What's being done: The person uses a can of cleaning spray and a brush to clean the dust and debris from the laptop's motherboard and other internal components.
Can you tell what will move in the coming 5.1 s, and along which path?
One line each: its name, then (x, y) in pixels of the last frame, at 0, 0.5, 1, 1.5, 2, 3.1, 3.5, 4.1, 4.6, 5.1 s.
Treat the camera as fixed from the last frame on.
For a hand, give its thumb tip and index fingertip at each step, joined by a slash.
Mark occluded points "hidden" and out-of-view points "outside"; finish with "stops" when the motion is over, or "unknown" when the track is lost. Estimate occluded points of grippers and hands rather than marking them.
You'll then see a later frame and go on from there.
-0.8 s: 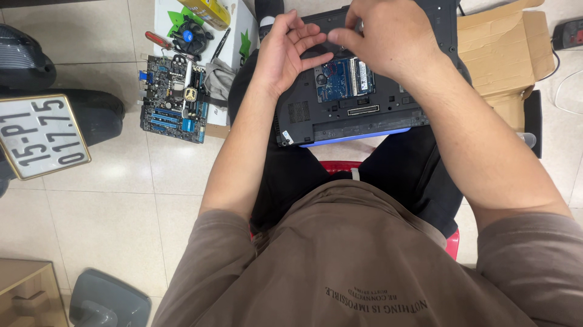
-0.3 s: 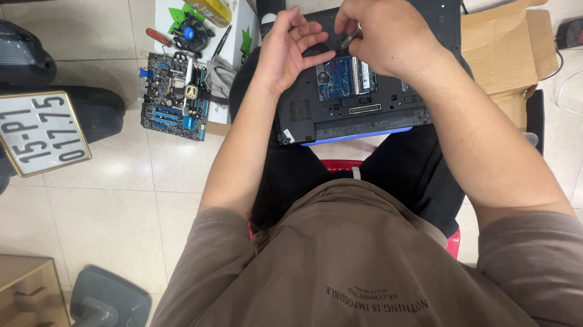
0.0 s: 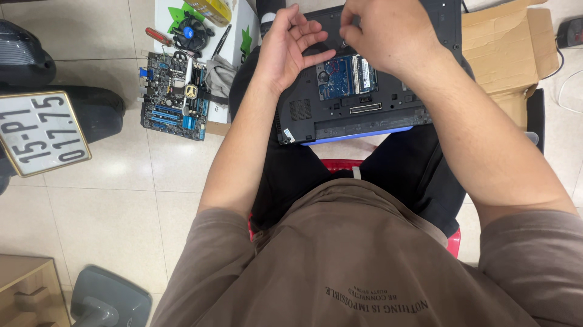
small silver screwdriver: (347, 41) (357, 35) (356, 34) (348, 18) (350, 27) (367, 22) hidden hidden hidden (348, 37)
right hand: (346, 36)/(351, 34) (356, 45)/(351, 38) (353, 47)/(349, 38) (333, 32)/(352, 19) (342, 50)/(346, 43) (339, 41)/(363, 41) (342, 38)/(368, 42) (344, 48)/(353, 42) (356, 34)/(361, 36) (356, 44)/(347, 38)

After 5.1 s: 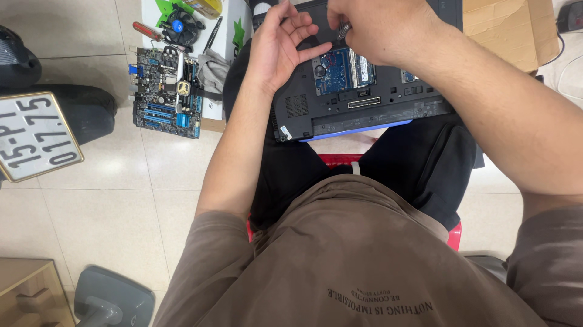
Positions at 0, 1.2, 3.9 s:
small silver screwdriver: (343, 30) hidden outside
left hand: (288, 9)/(297, 23) (334, 29)/(317, 4) (339, 38)/(319, 12)
right hand: (352, 38)/(343, 31) outside/(383, 14) (359, 19)/(380, 26)

